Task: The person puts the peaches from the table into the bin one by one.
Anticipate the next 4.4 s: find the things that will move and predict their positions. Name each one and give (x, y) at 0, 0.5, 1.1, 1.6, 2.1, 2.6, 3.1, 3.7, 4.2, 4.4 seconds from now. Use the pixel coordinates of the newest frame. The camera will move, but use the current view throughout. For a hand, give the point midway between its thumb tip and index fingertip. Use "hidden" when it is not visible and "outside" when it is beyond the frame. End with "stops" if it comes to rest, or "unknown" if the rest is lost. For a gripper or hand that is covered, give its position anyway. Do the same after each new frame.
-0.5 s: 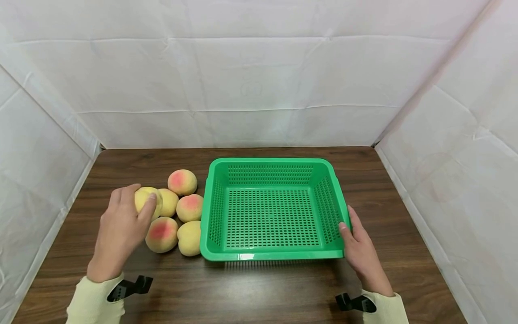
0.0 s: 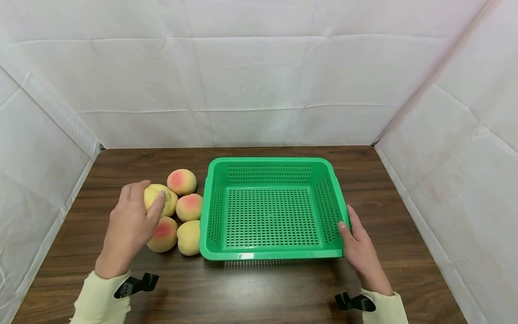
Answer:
yellow peach: (155, 201) (165, 199) (177, 195) (189, 192) (199, 190) (213, 186) (228, 183) (244, 179) (261, 175) (267, 175)
left hand: (161, 187) (171, 185) (184, 183) (196, 180) (206, 178) (220, 175) (236, 175) (253, 173) (269, 170) (273, 170)

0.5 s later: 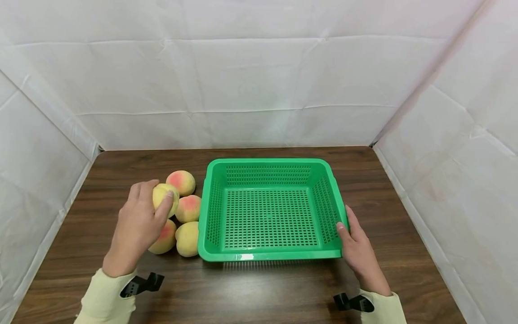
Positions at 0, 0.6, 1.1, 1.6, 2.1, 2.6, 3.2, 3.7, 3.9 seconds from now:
yellow peach: (163, 201) (176, 197) (187, 193) (198, 191) (212, 187) (227, 184) (243, 179) (259, 176) (266, 176)
left hand: (170, 186) (183, 184) (195, 181) (204, 179) (219, 176) (234, 176) (252, 174) (267, 171) (272, 171)

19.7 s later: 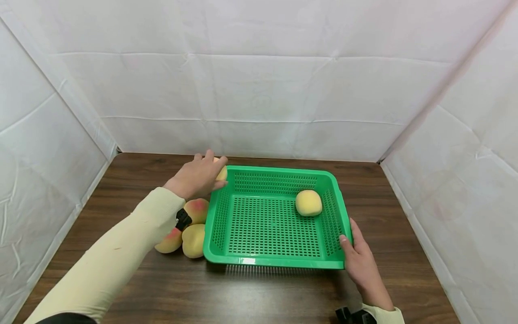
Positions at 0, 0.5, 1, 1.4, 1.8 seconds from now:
yellow peach with red blush: (215, 171) (224, 172) (234, 174) (241, 177) (251, 181)
left hand: (229, 174) (238, 176) (247, 178) (253, 182) (261, 188)

